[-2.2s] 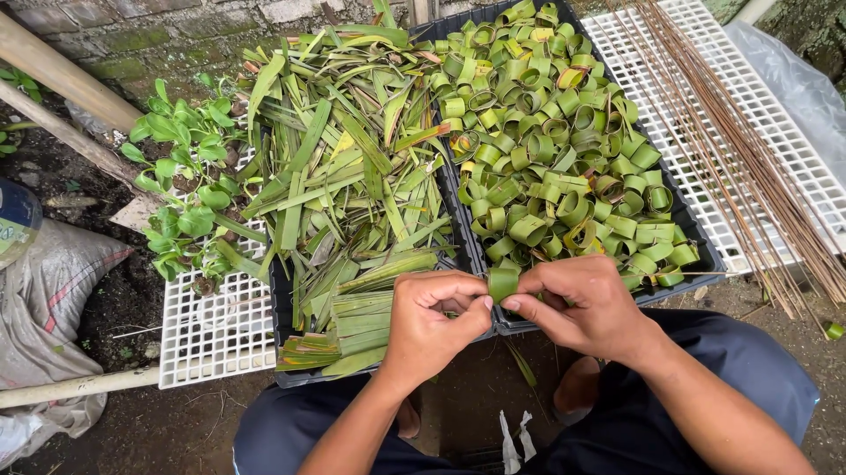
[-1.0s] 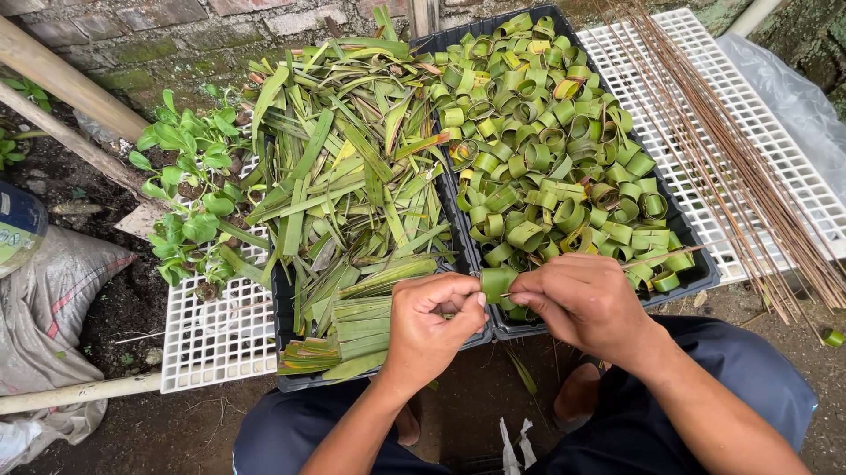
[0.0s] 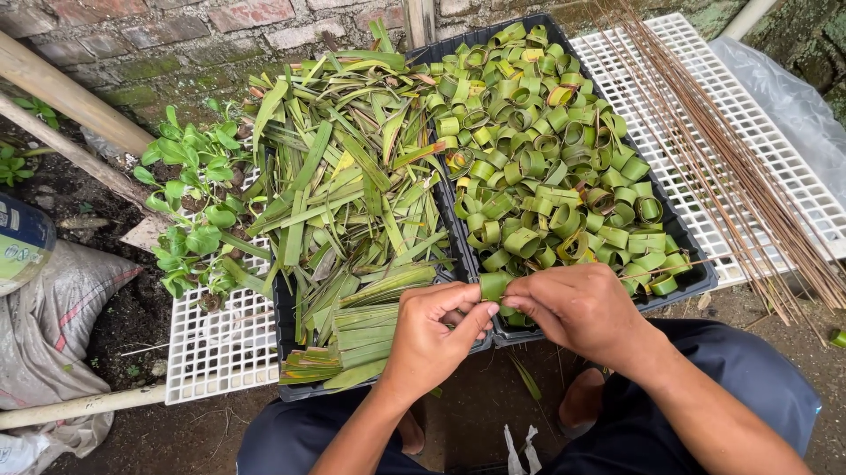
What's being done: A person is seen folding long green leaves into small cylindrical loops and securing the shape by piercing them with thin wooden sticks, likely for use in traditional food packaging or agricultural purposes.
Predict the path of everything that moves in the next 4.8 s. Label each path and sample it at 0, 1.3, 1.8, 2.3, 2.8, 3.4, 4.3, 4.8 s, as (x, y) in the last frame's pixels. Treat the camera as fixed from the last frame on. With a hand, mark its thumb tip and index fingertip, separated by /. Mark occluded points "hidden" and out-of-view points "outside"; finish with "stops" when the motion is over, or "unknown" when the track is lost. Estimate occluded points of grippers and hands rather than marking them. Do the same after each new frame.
green leaf strip loop: (494, 286) (465, 286) (508, 297) (510, 298) (510, 306) (515, 318) hidden hidden
thin wooden stick: (611, 277) (590, 270) (597, 297) (604, 287) (593, 290) (594, 300) (675, 260) (674, 247)
left hand: (494, 307)/(500, 308) (467, 304)/(473, 291) (503, 304)/(517, 306) (518, 312)/(507, 274) (507, 325)/(487, 273) (506, 328)/(489, 293) (511, 283)/(510, 276) (430, 338)/(434, 301)
right hand: (507, 301)/(512, 294) (531, 282)/(519, 286) (507, 327)/(500, 280) (518, 318)/(497, 276) (506, 322)/(492, 297) (515, 326)/(503, 309) (581, 261)/(581, 241) (576, 241)/(588, 230)

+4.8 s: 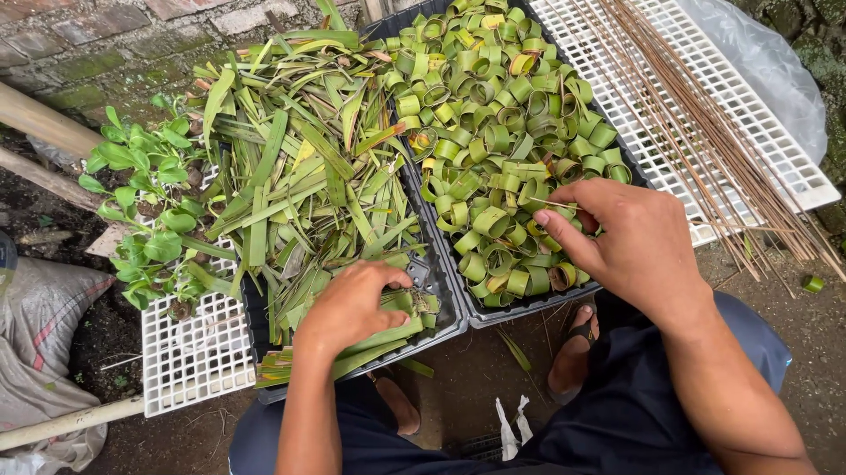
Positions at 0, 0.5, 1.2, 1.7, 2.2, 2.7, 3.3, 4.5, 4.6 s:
green leaf strip loop: hidden hidden hidden (489, 258) (450, 275) (473, 217) (468, 214) (483, 250) (483, 250)
thin wooden stick: (641, 215) (623, 222) (657, 218) (609, 278) (579, 292) hidden hidden hidden hidden
left hand: (407, 326)/(409, 288) (421, 336)/(432, 313) (362, 301)/(363, 282) (489, 354)/(505, 349) (442, 265)/(442, 240) (451, 208)/(448, 178) (452, 217)/(449, 198) (454, 241)/(483, 230) (453, 241)/(479, 232)
right hand: (542, 216)/(555, 204) (530, 231)/(544, 224) (546, 224)/(559, 218) (502, 286)/(492, 266) (476, 309)/(471, 315) (514, 254)/(505, 251) (497, 230)/(499, 223) (496, 256)/(510, 221) (495, 256)/(510, 223)

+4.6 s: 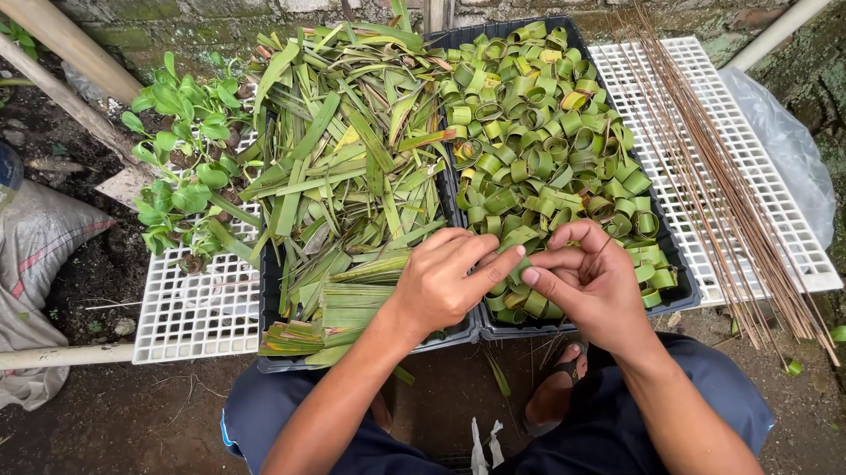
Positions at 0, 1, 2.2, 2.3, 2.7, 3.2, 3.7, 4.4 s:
green leaf strip loop: (521, 268) (473, 224) (512, 252) (515, 253) (515, 258) (517, 245) (515, 252) (519, 262)
thin wooden stick: hidden (666, 270) (651, 320) (651, 321) (637, 322) (649, 305) (615, 265) (608, 255)
left hand: (499, 253)/(526, 250) (476, 241)/(488, 236) (509, 266)/(529, 263) (506, 266)/(526, 264) (501, 271)/(524, 276) (504, 260)/(509, 251) (500, 266)/(510, 263) (511, 276)/(515, 276)
right hand: (526, 277)/(547, 248) (661, 280)/(623, 263) (538, 270)/(531, 270) (537, 270)/(532, 273) (531, 271)/(530, 280) (534, 258)/(527, 257) (529, 259)/(525, 266) (527, 268)/(531, 277)

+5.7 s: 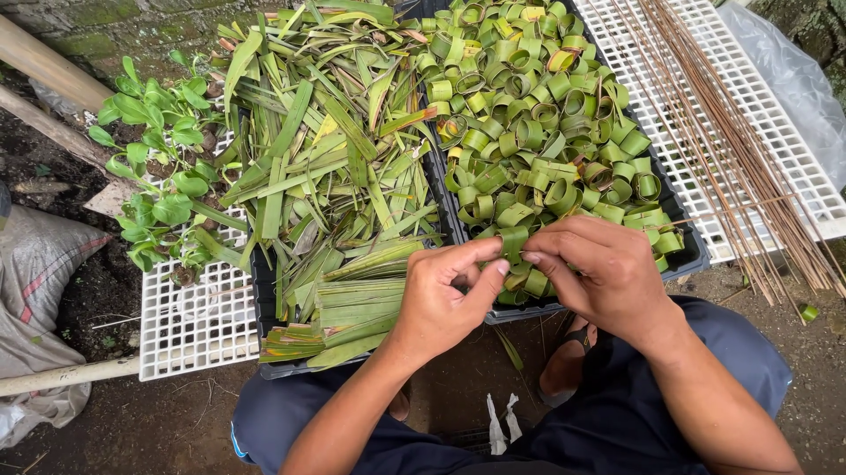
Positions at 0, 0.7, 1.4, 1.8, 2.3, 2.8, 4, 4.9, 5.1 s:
green leaf strip loop: (513, 243) (504, 242) (506, 244) (504, 245) (476, 224) (508, 242) hidden hidden hidden
green leaf strip loop: hidden hidden hidden hidden hidden hidden hidden (486, 228) (470, 254)
thin wooden stick: (619, 234) (608, 239) (606, 241) (607, 243) (621, 314) (618, 255) (539, 227) hidden hidden
left hand: (502, 263)/(511, 248) (503, 258)/(509, 255) (502, 262)/(511, 254) (504, 261)/(511, 256) (469, 234)/(479, 231) (508, 253)/(517, 237) (423, 310)/(431, 308) (471, 264)/(465, 243) (453, 231)/(461, 219)
right hand: (528, 248)/(527, 255) (524, 249)/(520, 256) (524, 250)/(517, 257) (524, 251)/(516, 256) (517, 258)/(501, 260) (526, 270)/(526, 220) (501, 253)/(491, 258) (503, 261)/(497, 259) (496, 296)/(484, 296)

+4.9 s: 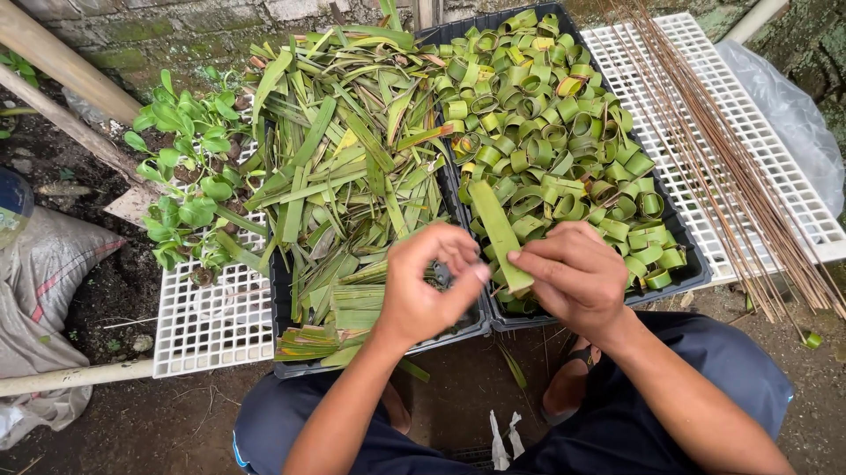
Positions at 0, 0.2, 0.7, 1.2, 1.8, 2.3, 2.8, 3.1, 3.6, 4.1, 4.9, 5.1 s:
green leaf strip loop: (500, 235) (484, 259) (493, 262) (503, 275) (505, 281) (503, 278) (506, 261) (508, 258) (509, 255) (501, 258) (507, 260) (475, 236)
left hand: (486, 266)/(481, 247) (469, 237)/(476, 227) (490, 270)/(489, 233) (489, 265)/(510, 247) (475, 266)/(510, 271) (479, 270)/(511, 265) (492, 270)/(500, 273) (496, 270)/(504, 270) (515, 283)/(512, 265) (504, 278)/(503, 261) (515, 274)/(520, 267) (479, 252)/(485, 243)
right hand: (515, 266)/(510, 265) (508, 299)/(497, 299) (504, 303)/(493, 298) (502, 289)/(518, 246) (516, 295)/(524, 264) (516, 297)/(529, 265) (520, 283)/(523, 259) (514, 280)/(521, 252) (519, 275)/(541, 250) (516, 273)/(517, 262) (517, 270)/(515, 276) (510, 269)/(505, 253)

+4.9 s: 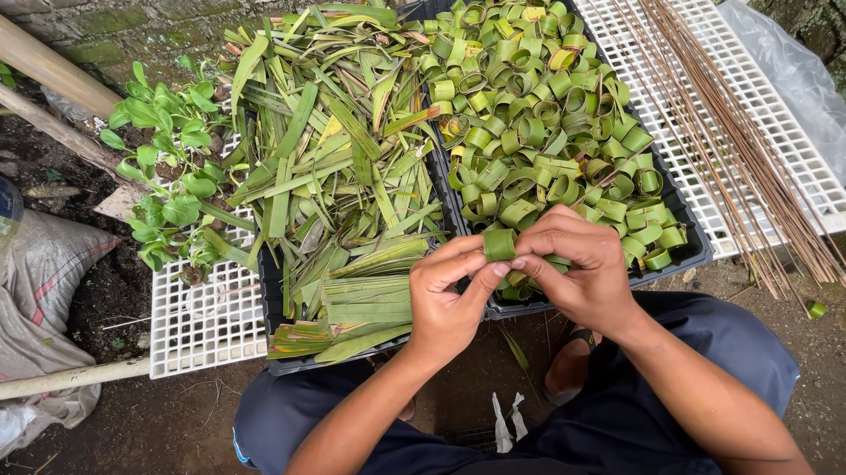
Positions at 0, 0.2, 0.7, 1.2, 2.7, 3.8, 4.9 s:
green leaf strip loop: (498, 245) (465, 221) (455, 218) (486, 237) (495, 236) (499, 258) (497, 250)
thin wooden stick: hidden hidden (555, 222) (579, 261) (617, 257) (600, 246) (606, 233)
left hand: (507, 260)/(512, 252) (469, 238)/(475, 228) (458, 235)/(459, 218) (487, 257)/(491, 248) (482, 256)/(490, 236) (487, 270)/(491, 267) (485, 266)/(493, 274)
right hand: (509, 255)/(508, 261) (502, 254)/(496, 238) (502, 257)/(495, 262) (512, 250)/(507, 251) (514, 244)/(510, 251) (506, 260)/(508, 268) (517, 256)/(518, 260)

